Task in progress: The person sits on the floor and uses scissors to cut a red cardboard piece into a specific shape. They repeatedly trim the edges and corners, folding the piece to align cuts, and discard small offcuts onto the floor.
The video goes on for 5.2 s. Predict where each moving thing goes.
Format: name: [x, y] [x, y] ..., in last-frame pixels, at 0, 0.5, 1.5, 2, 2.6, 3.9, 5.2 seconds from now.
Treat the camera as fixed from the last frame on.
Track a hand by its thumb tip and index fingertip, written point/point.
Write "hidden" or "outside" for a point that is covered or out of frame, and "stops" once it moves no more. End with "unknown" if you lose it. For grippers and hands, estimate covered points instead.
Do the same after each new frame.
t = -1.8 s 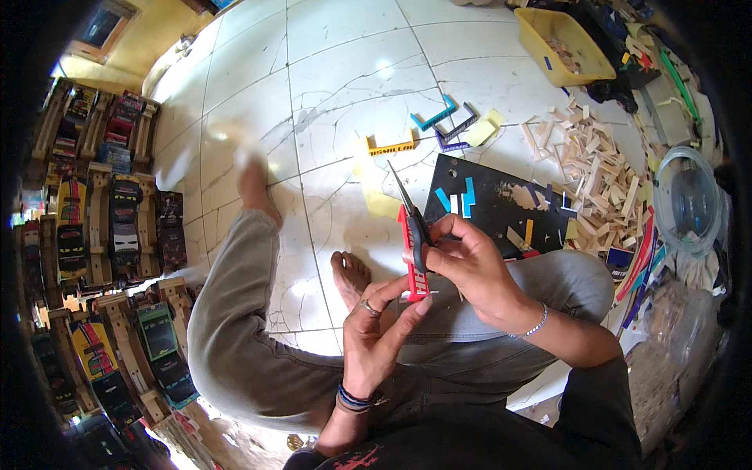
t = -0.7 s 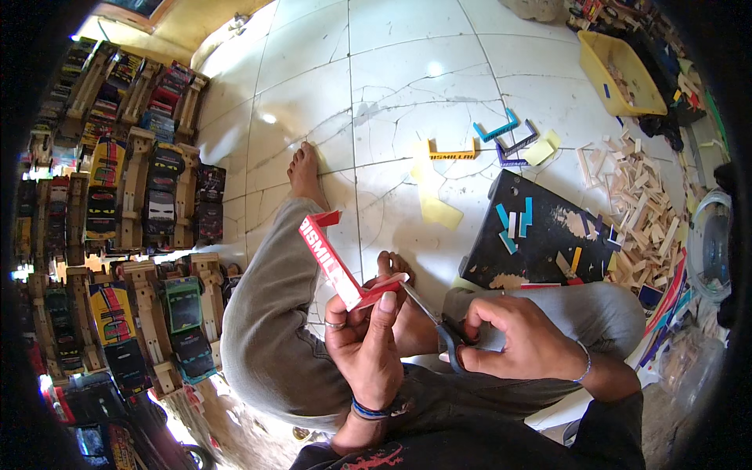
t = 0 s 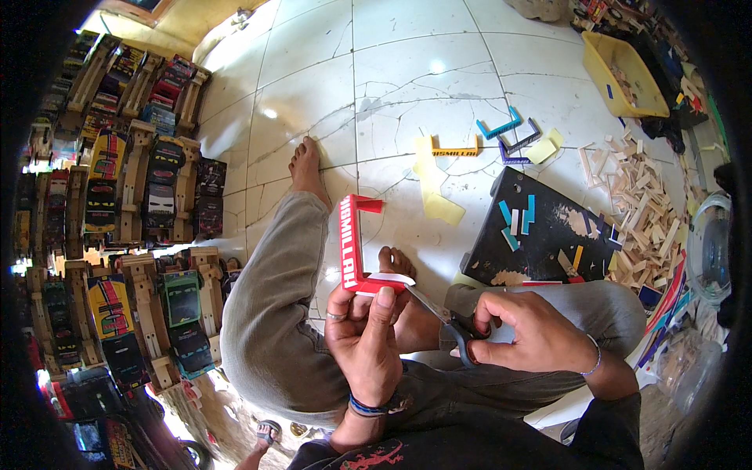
black-handled scissors: [447, 318] [450, 322] [450, 311] [451, 315] [460, 330] stops
red U-shaped lettered piece: [350, 244] [372, 248] [390, 248] [398, 242] [413, 243] [420, 243] [423, 245]
left hand: [377, 296]/[356, 272] [381, 292]/[365, 264] [406, 299]/[391, 273] [409, 296]/[392, 268] [413, 304]/[397, 268] [417, 305]/[408, 270] [421, 305]/[410, 268]
right hand: [472, 354]/[489, 330] [470, 359]/[481, 334] [458, 356]/[472, 318] [463, 355]/[479, 319] [471, 374]/[475, 335] [466, 374]/[477, 327] [473, 372]/[481, 344]

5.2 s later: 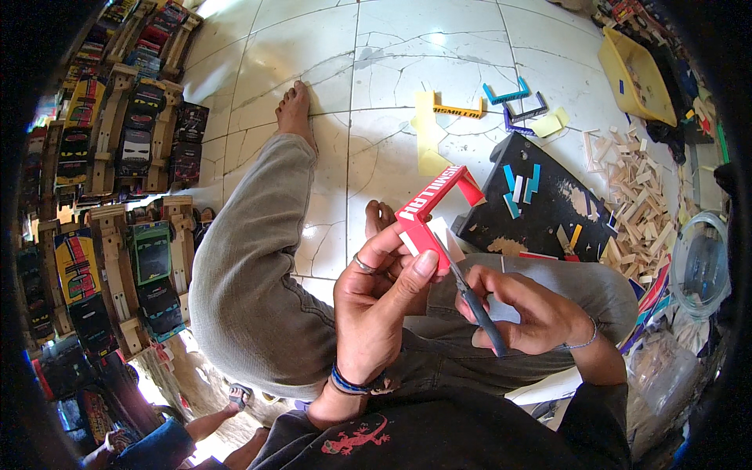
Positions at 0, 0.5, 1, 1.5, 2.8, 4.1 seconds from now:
black-handled scissors: [464, 291] [458, 284] [453, 285] [453, 287] [504, 203] [445, 243]
red U-shaped lettered piece: [431, 196] [424, 191] [429, 194] [429, 194] [385, 188] [424, 230]
left hand: [424, 264]/[414, 220] [424, 267]/[403, 222] [420, 269]/[399, 222] [414, 270]/[398, 222] [388, 253]/[376, 221] [441, 245]/[436, 235]
right hand: [474, 344]/[482, 314] [469, 329]/[487, 288] [463, 333]/[485, 291] [462, 332]/[485, 296] [496, 230]/[484, 234] [477, 253]/[485, 231]

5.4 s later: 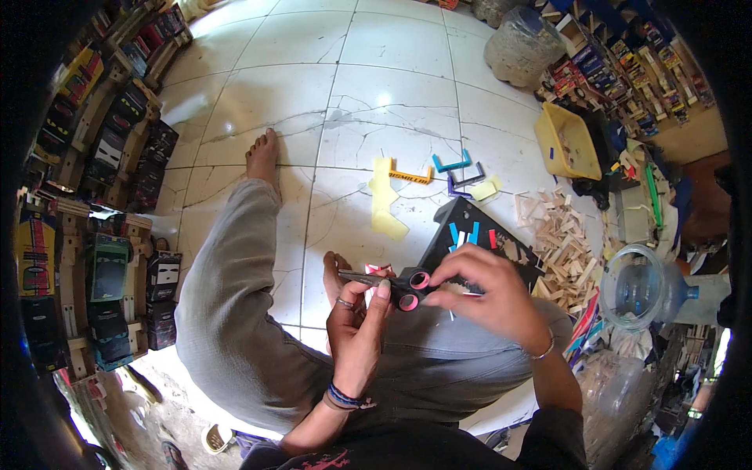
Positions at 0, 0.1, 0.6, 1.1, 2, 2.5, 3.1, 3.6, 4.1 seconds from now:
black-handled scissors: [394, 284] [391, 279] [456, 249] [430, 275] [453, 236] [455, 250] [408, 301] [415, 305] [417, 310]
red U-shaped lettered piece: [376, 274] [376, 275] [394, 277] [397, 250] [433, 263] [426, 272] [398, 238] [397, 240] [405, 243]
left hand: [383, 289]/[383, 281] [377, 287]/[377, 278] [386, 283]/[377, 255] [401, 281]/[383, 255] [421, 288]/[415, 276] [413, 288]/[411, 279] [370, 274]/[361, 252] stops
right hand: [442, 290]/[444, 277] [422, 295]/[426, 276] [444, 272]/[446, 249] [423, 289]/[443, 266] [445, 265]/[454, 245] [442, 272]/[451, 249] [423, 325]/[437, 305] [431, 328]/[447, 310] [435, 334]/[447, 318]

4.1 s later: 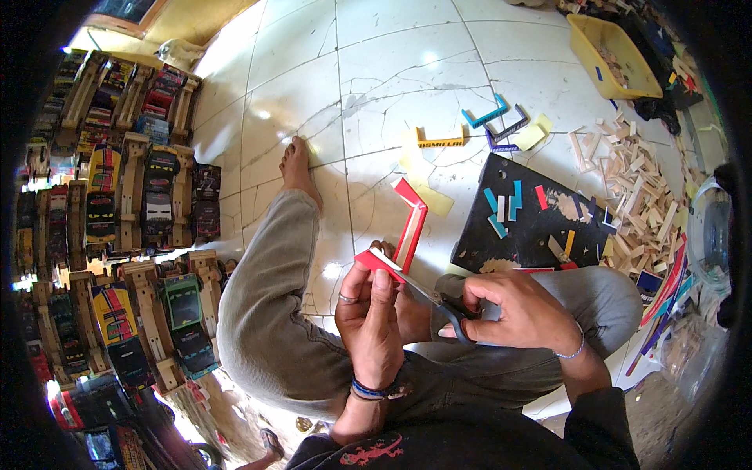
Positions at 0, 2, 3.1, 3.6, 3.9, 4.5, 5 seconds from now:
black-handled scissors: [439, 305] [436, 293] [440, 286] [445, 285] [447, 282] [453, 281] [445, 290]
red U-shaped lettered piece: [410, 236] [429, 247] [444, 259] [445, 267] [438, 285] [435, 305] [433, 299]
left hand: [375, 279]/[368, 255] [398, 279]/[393, 255] [401, 281]/[401, 258] [395, 278]/[390, 250] [393, 275]/[394, 250] [401, 281]/[408, 258] [404, 290]/[405, 261]
right hand: [459, 332]/[478, 311] [448, 332]/[477, 311] [451, 320]/[480, 303] [461, 312]/[487, 290] [470, 306]/[486, 283] [482, 299]/[490, 271] [464, 318]/[481, 280]

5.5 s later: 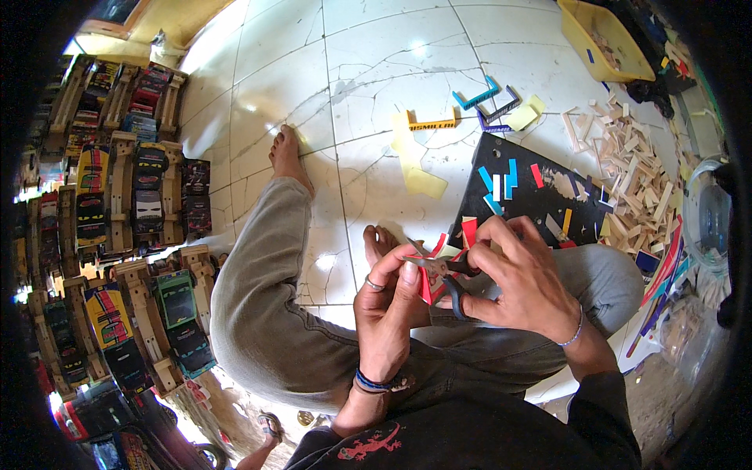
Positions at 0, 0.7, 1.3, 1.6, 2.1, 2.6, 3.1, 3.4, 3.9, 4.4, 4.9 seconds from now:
black-handled scissors: [443, 270] [450, 271] [471, 265] [526, 196] [525, 201] stops
red U-shaped lettered piece: [432, 286] [431, 299] [427, 297] [442, 255] [415, 231] [397, 234] [420, 245] [417, 277] [423, 279] [430, 284] [478, 235]
left hand: [409, 274]/[409, 245] [400, 271]/[406, 244] [392, 263]/[402, 244] [403, 274]/[397, 254] [396, 286]/[394, 274] [407, 289]/[403, 280] [411, 287]/[409, 275] [413, 289]/[401, 263] [419, 292]/[386, 250] [438, 311]/[372, 239] [430, 288]/[336, 242]
right hand: [462, 299]/[480, 265] [471, 293]/[487, 265] [483, 279]/[499, 254] [533, 217]/[556, 209] [547, 216]/[548, 209] [428, 284]/[408, 267] [433, 294]/[422, 274] [433, 297]/[425, 262] [444, 297]/[445, 266] [451, 301]/[449, 272] [514, 193]/[503, 186]

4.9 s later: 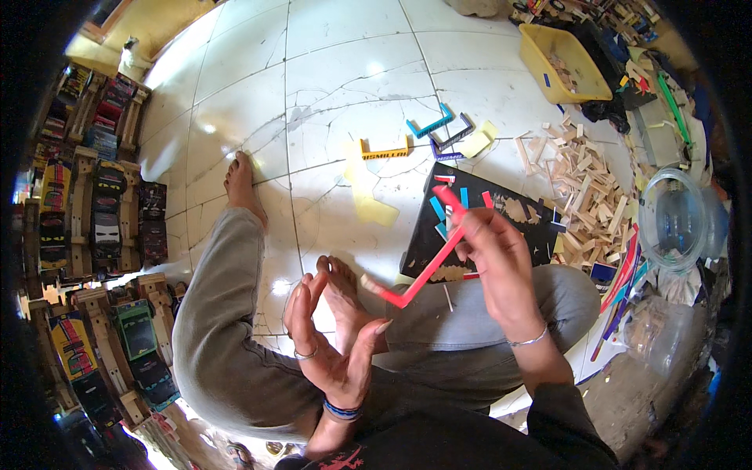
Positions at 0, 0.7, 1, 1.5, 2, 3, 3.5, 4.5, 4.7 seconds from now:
red U-shaped lettered piece: [431, 266] [394, 274] [378, 277] [377, 272] [365, 273] [376, 277] [430, 278] [402, 271] hidden
red sticker sheet: [481, 273] [481, 273] [481, 273] [481, 273] [481, 273] [481, 273] [428, 215] [420, 255] [400, 256]
left hand: [386, 319]/[292, 279] [345, 298]/[349, 281] [351, 302]/[346, 286] [368, 315]/[338, 295] [369, 323]/[342, 305] [343, 301]/[338, 282] [408, 294]/[402, 277] [427, 266]/[401, 234] [412, 264]/[400, 245]
right hand: [466, 224]/[455, 217] [426, 247]/[421, 237] [393, 312]/[394, 288] [413, 300]/[416, 288] [482, 274]/[488, 262] [475, 270]/[423, 235] [421, 202]/[423, 191] [434, 240]/[430, 226] [431, 258]/[429, 243]

